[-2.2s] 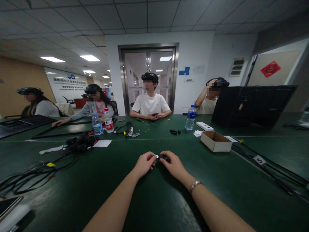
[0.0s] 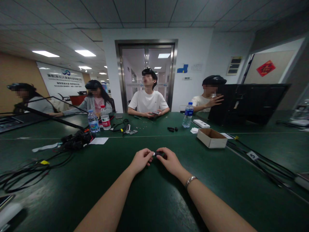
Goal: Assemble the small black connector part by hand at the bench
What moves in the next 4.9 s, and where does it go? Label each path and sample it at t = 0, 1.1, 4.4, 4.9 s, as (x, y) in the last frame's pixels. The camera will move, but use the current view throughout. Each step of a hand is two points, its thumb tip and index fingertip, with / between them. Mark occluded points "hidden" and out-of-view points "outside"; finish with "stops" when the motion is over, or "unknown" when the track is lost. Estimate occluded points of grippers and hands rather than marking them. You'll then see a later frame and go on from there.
small silver metal connector piece: (154, 154) (153, 155) hidden (84, 188)

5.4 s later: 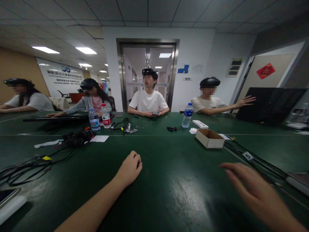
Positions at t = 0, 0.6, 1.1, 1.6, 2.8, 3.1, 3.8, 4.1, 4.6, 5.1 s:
small black connector body: hidden (153, 155) (153, 156) (154, 156) (158, 150) stops
left hand: (143, 164)/(142, 164) (146, 149)/(150, 152) (147, 151)/(150, 151) (137, 141)/(137, 142) (151, 148)/(151, 149) (150, 148)/(150, 147) (150, 147)/(150, 150) (150, 147)/(150, 150) (151, 148)/(150, 147) (151, 150)/(149, 145)
right hand: (228, 173)/(221, 171) (151, 157)/(149, 152) (156, 158)/(150, 156) (153, 158)/(151, 154) (157, 152)/(156, 148) (155, 154)/(153, 150) stops

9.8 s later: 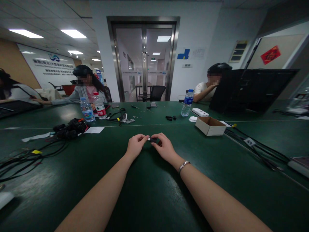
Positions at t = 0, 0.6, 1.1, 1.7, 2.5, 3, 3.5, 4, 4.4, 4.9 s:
right hand: (153, 143)/(151, 139) (153, 142)/(152, 138) (153, 140)/(150, 140) (155, 139)/(152, 140) (155, 142)/(152, 138) (155, 138)/(152, 140) (155, 139)/(153, 137) (152, 143)/(151, 138) stops

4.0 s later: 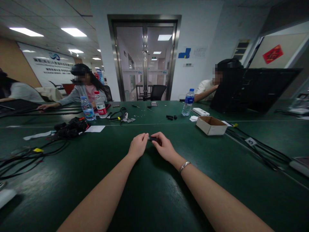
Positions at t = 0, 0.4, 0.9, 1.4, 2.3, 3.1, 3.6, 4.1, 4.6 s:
left hand: (148, 134)/(147, 143) (146, 133)/(148, 141) (148, 135)/(147, 145) (149, 138)/(151, 137) (149, 135)/(148, 142) (149, 136)/(150, 136) (149, 137)/(151, 135) (152, 139)/(152, 135) (152, 137)/(150, 138)
right hand: (153, 142)/(152, 138) (154, 143)/(153, 139) (153, 144)/(152, 140) (155, 142)/(156, 138) (154, 142)/(155, 138) (153, 142)/(155, 138) (153, 141)/(155, 138) (155, 136)/(156, 139) (155, 138)/(155, 138)

